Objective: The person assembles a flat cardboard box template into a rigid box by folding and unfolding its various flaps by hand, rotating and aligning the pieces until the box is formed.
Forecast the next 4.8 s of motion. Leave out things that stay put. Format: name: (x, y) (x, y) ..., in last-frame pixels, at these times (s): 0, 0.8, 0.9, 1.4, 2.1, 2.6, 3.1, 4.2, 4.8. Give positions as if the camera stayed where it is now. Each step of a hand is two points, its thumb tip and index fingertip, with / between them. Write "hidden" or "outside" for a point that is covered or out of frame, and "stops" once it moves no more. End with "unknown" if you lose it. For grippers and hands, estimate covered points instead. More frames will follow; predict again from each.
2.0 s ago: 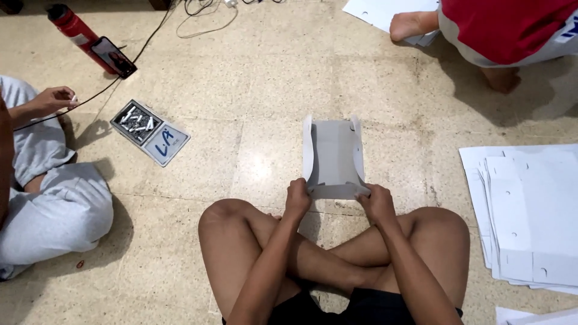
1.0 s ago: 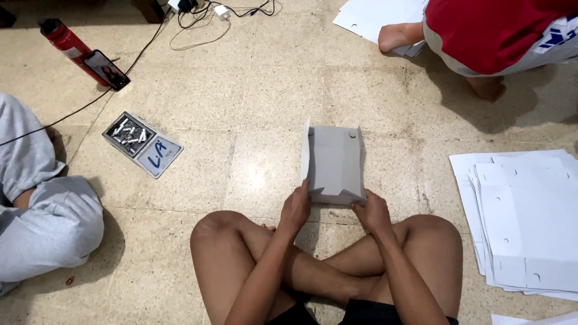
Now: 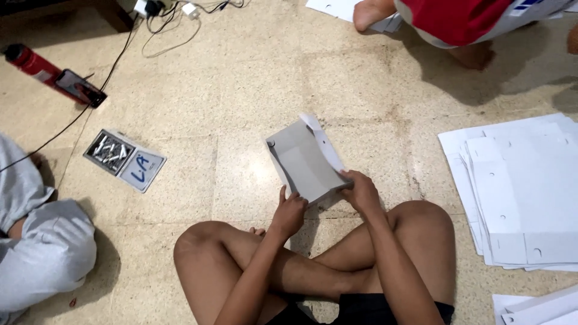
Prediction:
grey and white cardboard box template: (308, 161) (300, 170) (291, 173) (285, 173) (287, 178) (284, 175) (282, 173) (286, 177) (284, 178)
left hand: (301, 209)/(302, 208) (299, 220)/(302, 212) (300, 224)/(302, 219) (319, 222)/(315, 213) (315, 225)/(320, 210) (318, 218)/(316, 217) (313, 212)/(316, 209) (316, 209)/(319, 210) (310, 218)/(315, 212)
right hand: (338, 195)/(342, 174) (343, 194)/(353, 163) (341, 190)/(355, 161) (317, 204)/(327, 192) (318, 201)/(328, 202) (322, 204)/(325, 209) (327, 204)/(326, 211) (327, 205)/(328, 215) (325, 218)/(324, 220)

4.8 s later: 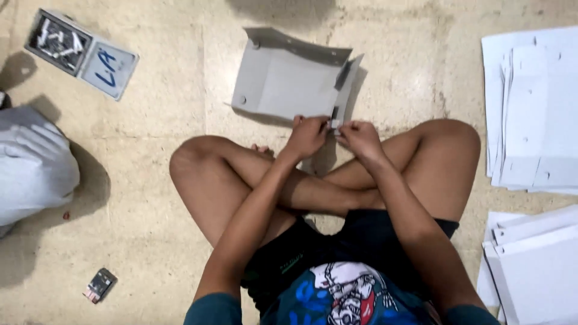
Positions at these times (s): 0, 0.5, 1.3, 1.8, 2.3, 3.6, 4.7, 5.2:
right hand: (341, 128)/(339, 130) (332, 134)/(336, 130) (332, 128)/(335, 135) (332, 127)/(333, 132) (333, 129)/(333, 133) (328, 130)/(329, 129) stops

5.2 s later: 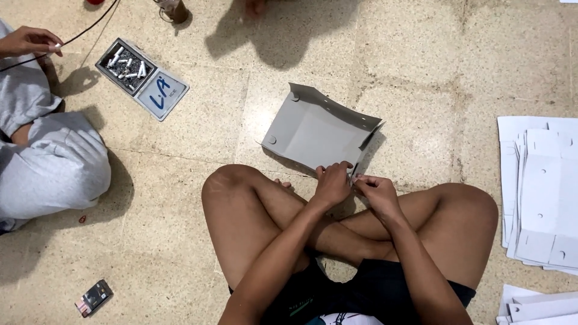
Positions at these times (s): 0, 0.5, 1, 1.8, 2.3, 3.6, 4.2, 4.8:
grey and white cardboard box template: (321, 133) (320, 133) (322, 133) (322, 131) (345, 137) (344, 132) (344, 134) (340, 138)
left hand: (347, 178)/(349, 168) (348, 177)/(350, 171) (351, 178)/(352, 178) (352, 181)/(354, 171) (352, 202)/(360, 190) (323, 182)/(318, 159) (322, 181)/(323, 171) (361, 190)/(358, 163)
right hand: (353, 182)/(353, 183) (354, 182)/(354, 183) (354, 180)/(352, 180) (360, 176)/(355, 179) (384, 176)/(414, 156) (375, 169)/(386, 157) (376, 170)/(380, 161) (380, 165)/(384, 155)

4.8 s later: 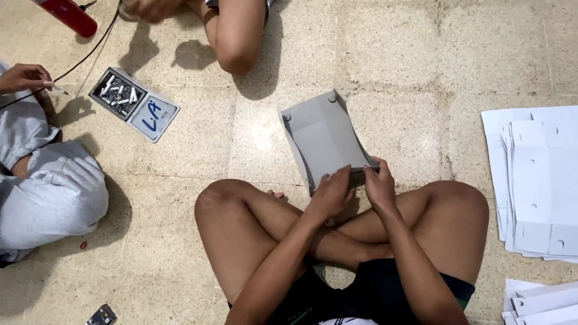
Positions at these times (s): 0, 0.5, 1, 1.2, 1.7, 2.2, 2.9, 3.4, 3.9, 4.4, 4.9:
grey and white cardboard box template: (327, 143) (313, 153) (306, 155) (306, 157) (305, 157) (304, 156) (300, 156) (302, 159) (311, 158) (340, 138) (356, 138)
left hand: (352, 192)/(348, 166) (353, 184)/(355, 171) (349, 173)/(354, 171) (348, 174)/(354, 169) (349, 173)/(354, 170) (345, 171)/(352, 166) (345, 172)/(352, 161) (353, 183)/(356, 164) (343, 191)/(362, 174) (347, 186)/(359, 188) (346, 188)/(352, 181)
right hand: (367, 166)/(372, 157) (360, 164)/(369, 164) (359, 167)/(360, 168) (360, 169)/(358, 169) (360, 168)/(358, 172) (361, 169)/(360, 173) (361, 169)/(362, 170) (360, 171)/(358, 168) (371, 166)/(373, 162) (368, 160)/(371, 160) (381, 169)/(405, 158)

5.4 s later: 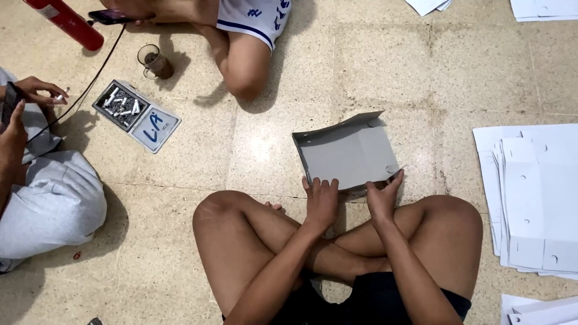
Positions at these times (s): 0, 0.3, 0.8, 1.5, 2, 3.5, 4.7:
grey and white cardboard box template: (347, 153) (340, 158) (342, 160) (335, 151) (334, 153) (325, 149) (336, 160)
left hand: (326, 200)/(332, 190) (329, 201)/(337, 193) (332, 204)/(342, 190) (323, 184)/(290, 162) (321, 184)/(296, 166) (350, 211)/(353, 186) (305, 169)/(296, 170)
right hand: (368, 183)/(402, 172) (376, 175)/(393, 176) (377, 182)/(386, 172) (347, 187)/(338, 184) (357, 183)/(351, 177) (366, 178)/(373, 158) (370, 173)/(373, 174)

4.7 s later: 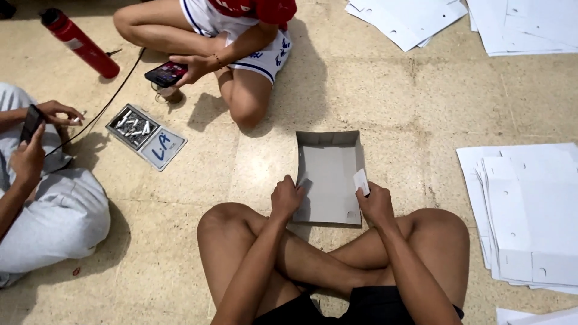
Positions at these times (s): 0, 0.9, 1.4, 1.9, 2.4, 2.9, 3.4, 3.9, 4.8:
grey and white cardboard box template: (329, 179) (334, 179) (333, 180) (332, 178) (332, 176) (333, 176) (337, 170) stops
left hand: (300, 188)/(292, 189) (298, 189)/(297, 191) (295, 193)/(294, 195) (295, 192)/(294, 195) (303, 192)/(297, 195) (299, 191)/(297, 196) (313, 197)/(295, 174) (318, 205)/(306, 171) (305, 192)/(307, 166)
right hand: (360, 190)/(364, 191) (360, 198)/(368, 188) (363, 197)/(368, 191) (365, 194)/(371, 190) (359, 193)/(366, 195) (366, 191)/(366, 197) (364, 190)/(372, 181) (349, 212)/(379, 166) (359, 196)/(366, 187)

